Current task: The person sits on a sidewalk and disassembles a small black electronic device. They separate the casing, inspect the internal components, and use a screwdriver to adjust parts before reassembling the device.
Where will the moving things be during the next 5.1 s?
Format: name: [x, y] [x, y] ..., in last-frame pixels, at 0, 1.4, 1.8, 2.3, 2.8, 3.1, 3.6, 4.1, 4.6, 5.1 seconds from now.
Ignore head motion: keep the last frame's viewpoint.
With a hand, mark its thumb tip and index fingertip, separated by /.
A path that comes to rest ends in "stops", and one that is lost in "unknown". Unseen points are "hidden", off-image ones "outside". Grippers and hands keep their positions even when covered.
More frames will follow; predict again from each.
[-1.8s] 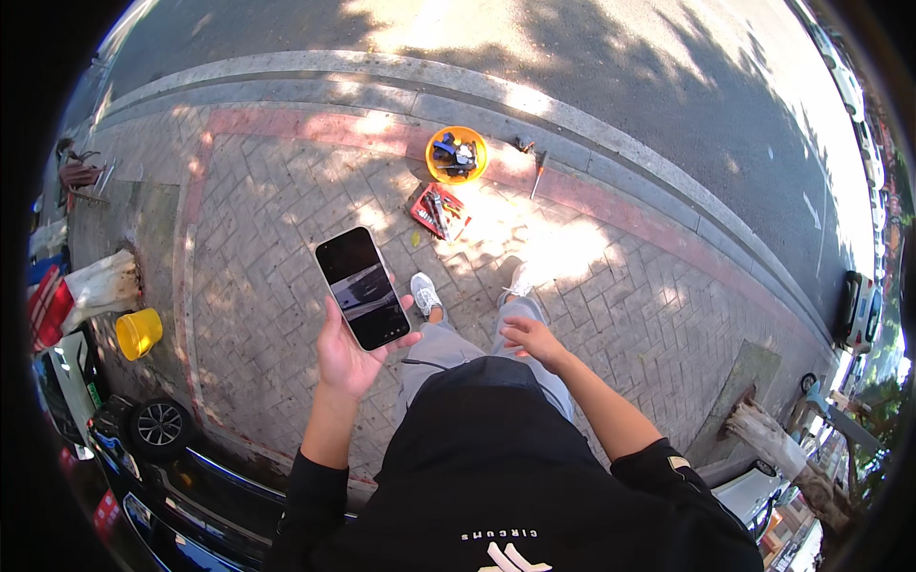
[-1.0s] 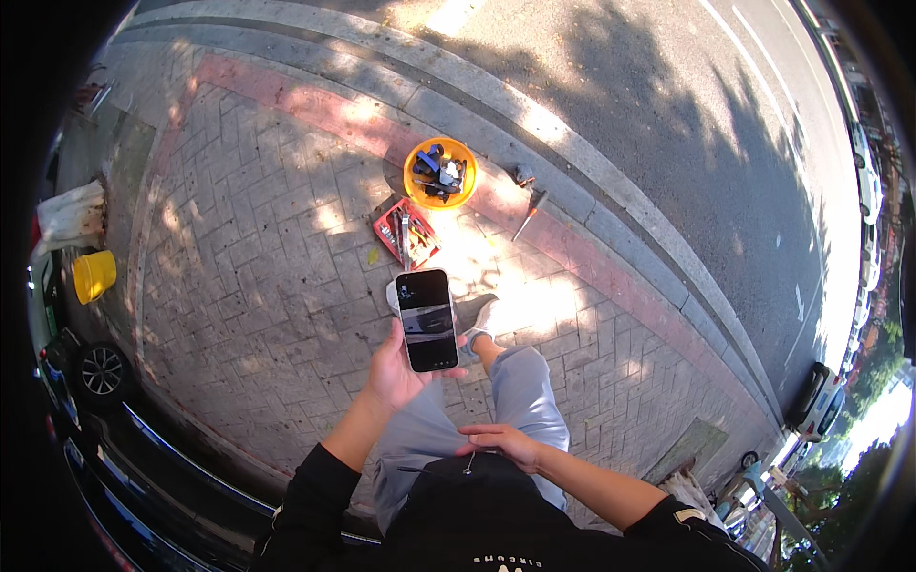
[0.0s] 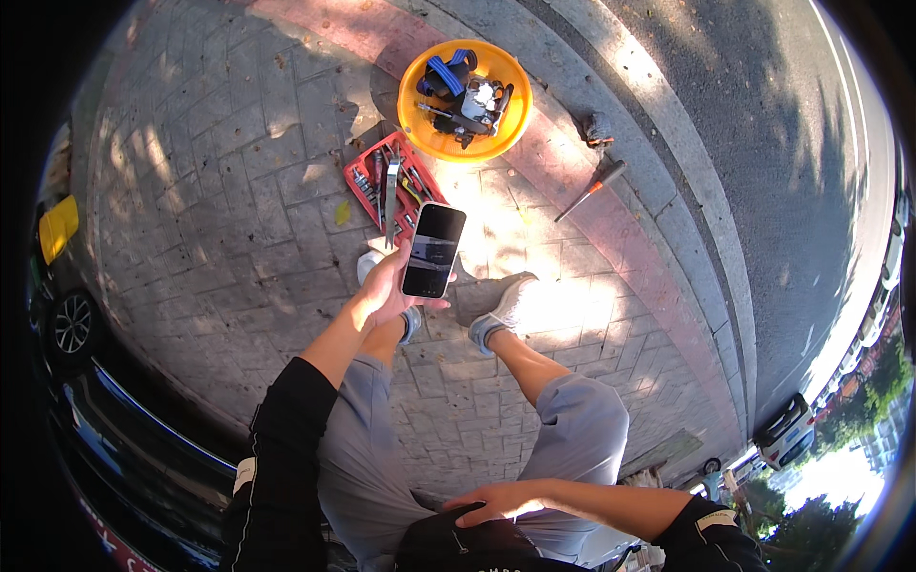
smartphone with grey back: [432, 250] [399, 210] stops
ratchet wrench with extension bar: [481, 126] [501, 172] [513, 212] [512, 207] [500, 223] [514, 220] stops
black plastic actuator housing with white gear: [481, 100] [481, 100] [481, 100] [481, 100] [473, 100] [485, 102] [535, 178] [549, 184] [549, 192] [550, 159]
dark metal latch plate: [455, 126] [455, 126] [455, 126] [455, 126] [455, 126] [455, 126] [455, 126] [455, 126] [462, 113] [459, 177]
left hand: [402, 236]/[440, 244] [383, 208]/[389, 214] [376, 205]/[374, 214] [395, 179]/[388, 174] [452, 98]/[449, 98] [455, 104]/[460, 104] [504, 182]/[513, 182] [419, 105]/[415, 109] [430, 105]/[430, 108] [403, 174]/[407, 176]
right hand: [456, 526]/[444, 511] [521, 174]/[530, 166] [509, 241]/[510, 233] [479, 233]/[484, 229] [499, 223]/[502, 218] [512, 178]/[507, 169] [560, 193]/[520, 161] [571, 188]/[533, 166] [563, 196]/[535, 174] [576, 165]/[523, 136]

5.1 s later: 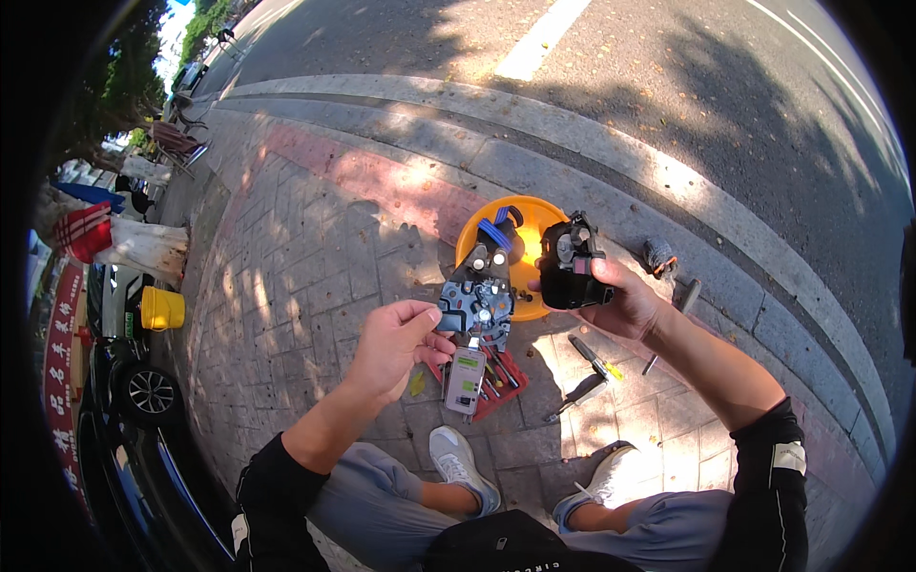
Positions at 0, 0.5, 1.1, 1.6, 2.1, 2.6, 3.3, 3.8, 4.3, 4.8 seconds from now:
black plastic actuator housing with white gear: [572, 265] [466, 266] [431, 296] [422, 314] [412, 319] [423, 311] [427, 314] [416, 326] [400, 336] [400, 342]
dark metal latch plate: [477, 297] [364, 277] [337, 299] [342, 295] [348, 293] [370, 299] [382, 304] [382, 325] [355, 332] [358, 333]
left hand: [434, 309]/[443, 315] [338, 309]/[351, 305] [318, 317]/[329, 313] [325, 315]/[335, 310] [332, 320]/[340, 313] [367, 334]/[365, 326] [418, 372]/[399, 352] [407, 360]/[371, 280] [376, 365]/[335, 272] [381, 374]/[333, 272]
right hand: [598, 258]/[548, 255] [502, 260]/[442, 246] [455, 295]/[411, 274] [440, 319]/[406, 295] [432, 329]/[402, 293] [416, 334]/[406, 276] [422, 368]/[402, 285] [419, 391]/[402, 268] [405, 397]/[382, 270] [409, 402]/[375, 276]

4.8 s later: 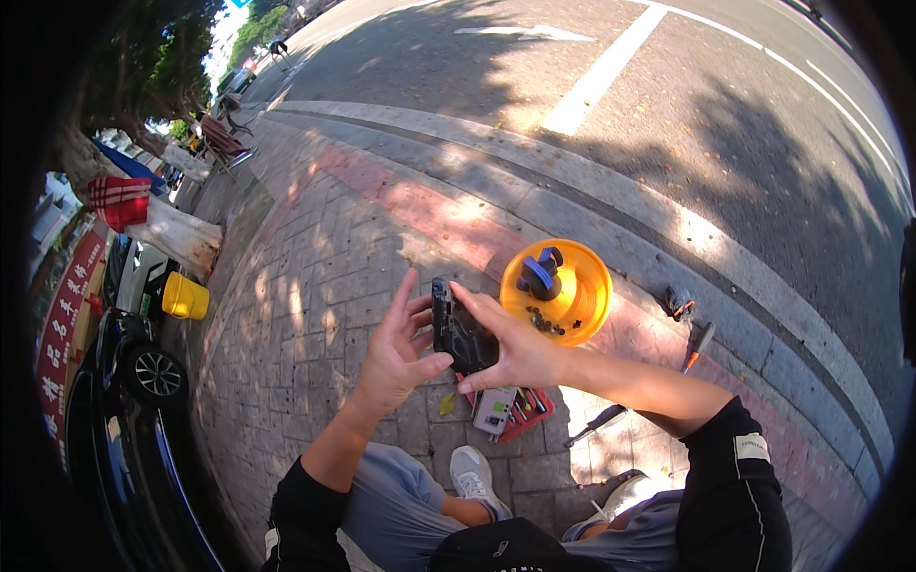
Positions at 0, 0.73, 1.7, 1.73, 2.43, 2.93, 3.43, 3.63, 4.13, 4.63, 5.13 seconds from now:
black plastic actuator housing with white gear: [472, 335] [471, 336] [463, 333] [462, 333] [465, 336] [452, 353] [488, 374] [502, 366] [526, 349] [515, 347] [526, 334]
dark metal latch plate: [441, 320] [442, 319] [431, 312] [430, 312] [436, 318] [427, 331] [472, 354] [473, 349] [462, 346] [436, 345] [427, 345]
left hand: [452, 360]/[411, 274] [451, 355]/[423, 285] [436, 346]/[413, 277] [437, 346]/[413, 277] [448, 358]/[421, 283] [443, 378]/[440, 313] [480, 388]/[477, 335] [475, 373]/[478, 327] [444, 352]/[472, 324] [391, 335]/[454, 327] [378, 331]/[444, 313]
right hand: [464, 395]/[454, 280] [462, 391]/[455, 288] [461, 388]/[457, 286] [461, 388]/[456, 285] [452, 396]/[454, 292] [442, 408]/[458, 307] [469, 422]/[492, 338] [489, 399]/[500, 331] [547, 344]/[495, 337] [546, 333]/[490, 338] [571, 313]/[490, 310]

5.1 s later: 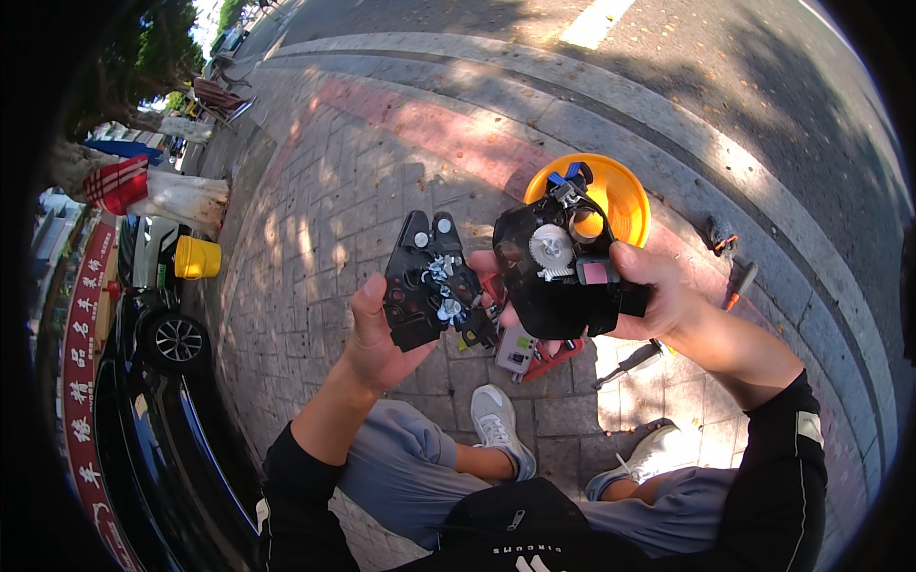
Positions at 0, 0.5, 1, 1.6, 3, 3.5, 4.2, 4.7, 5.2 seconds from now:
black plastic actuator housing with white gear: [560, 266] [558, 277] [564, 278] [548, 292] [552, 279] [550, 281] [553, 292] [543, 304] [547, 327]
dark metal latch plate: [431, 282] [442, 292] [447, 300] [452, 292] [441, 287] [446, 288] [439, 289] [441, 301] [459, 304]
left hand: [364, 269]/[452, 239] [374, 291]/[482, 248] [382, 301]/[483, 254] [401, 300]/[487, 274] [372, 268]/[469, 249] [384, 286]/[479, 269] [361, 262]/[470, 255] [364, 278]/[467, 274] [402, 279]/[491, 271]
right hand: [622, 239]/[510, 233] [615, 242]/[505, 248] [609, 244]/[510, 251] [591, 325]/[504, 284] [574, 295]/[499, 265] [586, 257]/[501, 264] [585, 329]/[495, 281] [570, 351]/[486, 294] [556, 406]/[493, 275]

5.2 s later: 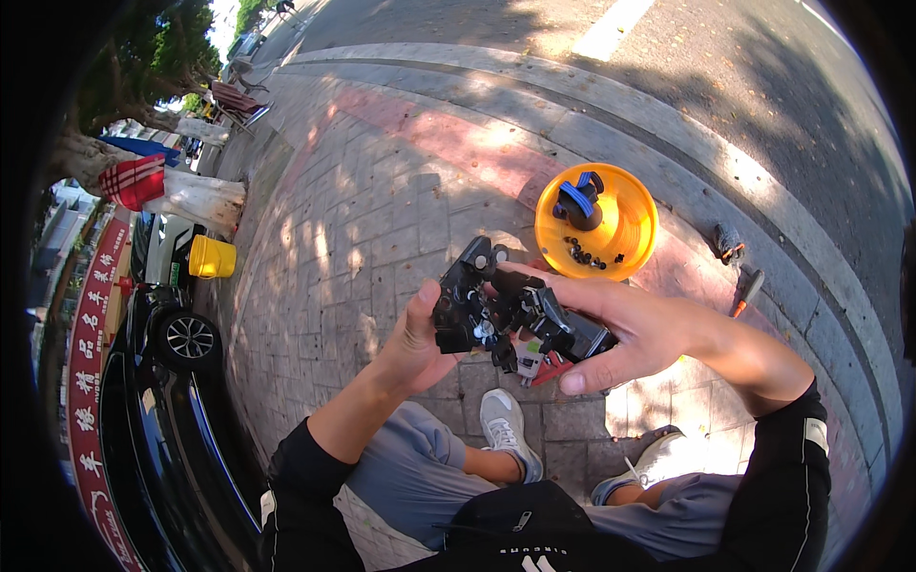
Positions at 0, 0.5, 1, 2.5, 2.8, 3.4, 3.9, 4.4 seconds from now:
black plastic actuator housing with white gear: [554, 320] [551, 328] [551, 317] [571, 292] [568, 292] [570, 292] [581, 262] [630, 348]
left hand: [419, 274]/[503, 271] [425, 272]/[503, 272] [428, 260]/[508, 279] [406, 264]/[503, 272] [397, 261]/[502, 276] [398, 262]/[500, 272] [400, 258]/[490, 263] [412, 256]/[502, 267]
right hand: [561, 395]/[504, 272] [556, 402]/[505, 273] [558, 387]/[507, 253] [585, 309]/[526, 281] [586, 309]/[526, 287] [590, 306]/[527, 290] [589, 275]/[544, 259] [624, 330]/[606, 348]

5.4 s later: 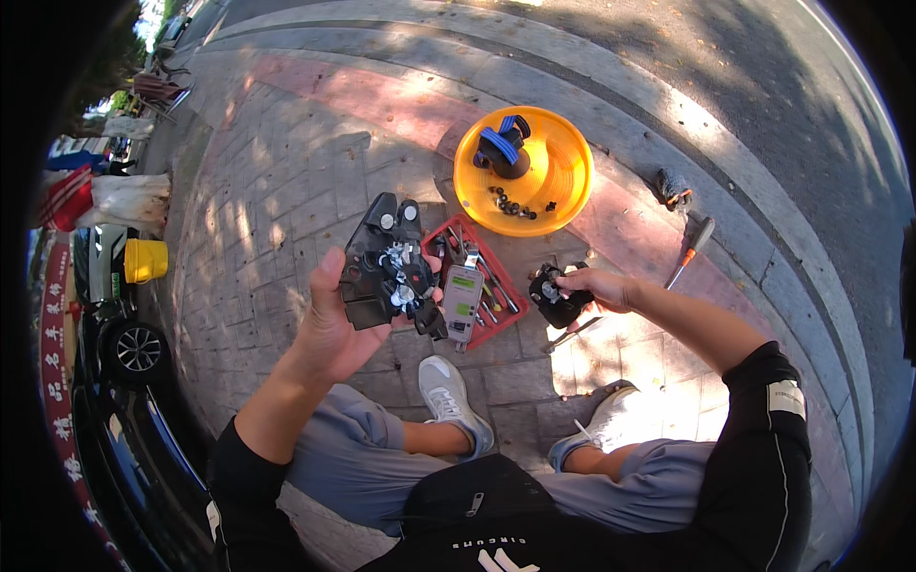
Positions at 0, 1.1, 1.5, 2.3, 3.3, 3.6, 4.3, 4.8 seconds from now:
black plastic actuator housing with white gear: [558, 295] [551, 300] [499, 272] [474, 283] [480, 287] [479, 283] [471, 271] [463, 274]
dark metal latch plate: [391, 267] [385, 277] [381, 270] [356, 282] [360, 287] [367, 275] [372, 268] [395, 270]
left hand: [320, 237]/[411, 231] [311, 247]/[405, 236] [307, 249]/[402, 237] [263, 274]/[387, 223] [261, 283]/[394, 228] [275, 269]/[398, 226] [305, 284]/[394, 239] [372, 300]/[394, 225]
right hand: [557, 280]/[546, 296] [562, 283]/[544, 280] [529, 245]/[496, 240] [521, 233]/[479, 247] [519, 239]/[472, 251] [515, 217]/[450, 235] [501, 241]/[436, 229] [468, 292]/[435, 218]

